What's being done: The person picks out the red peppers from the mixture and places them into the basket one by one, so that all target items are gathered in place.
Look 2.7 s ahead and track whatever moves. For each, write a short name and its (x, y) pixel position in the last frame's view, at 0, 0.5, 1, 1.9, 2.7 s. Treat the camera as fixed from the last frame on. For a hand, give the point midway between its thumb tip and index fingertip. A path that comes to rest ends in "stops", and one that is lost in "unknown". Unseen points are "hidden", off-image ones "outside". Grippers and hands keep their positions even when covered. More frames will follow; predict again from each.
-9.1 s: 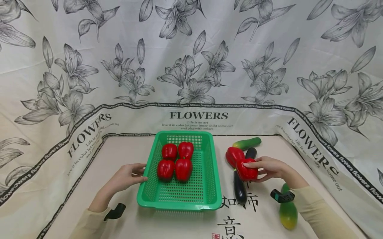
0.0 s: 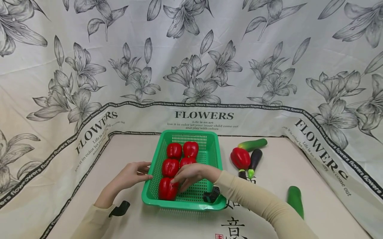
right hand: (182, 182) (189, 176) (201, 167) (227, 148) (246, 141)

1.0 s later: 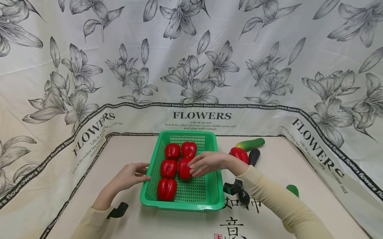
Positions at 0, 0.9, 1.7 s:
right hand: (200, 167) (225, 148) (243, 141)

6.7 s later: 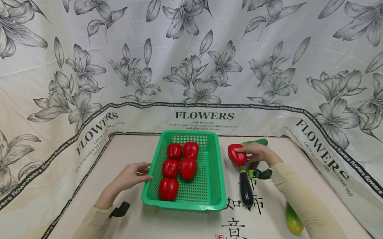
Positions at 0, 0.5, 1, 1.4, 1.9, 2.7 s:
red bell pepper: hidden hidden (236, 154) (233, 154) (227, 155) hidden

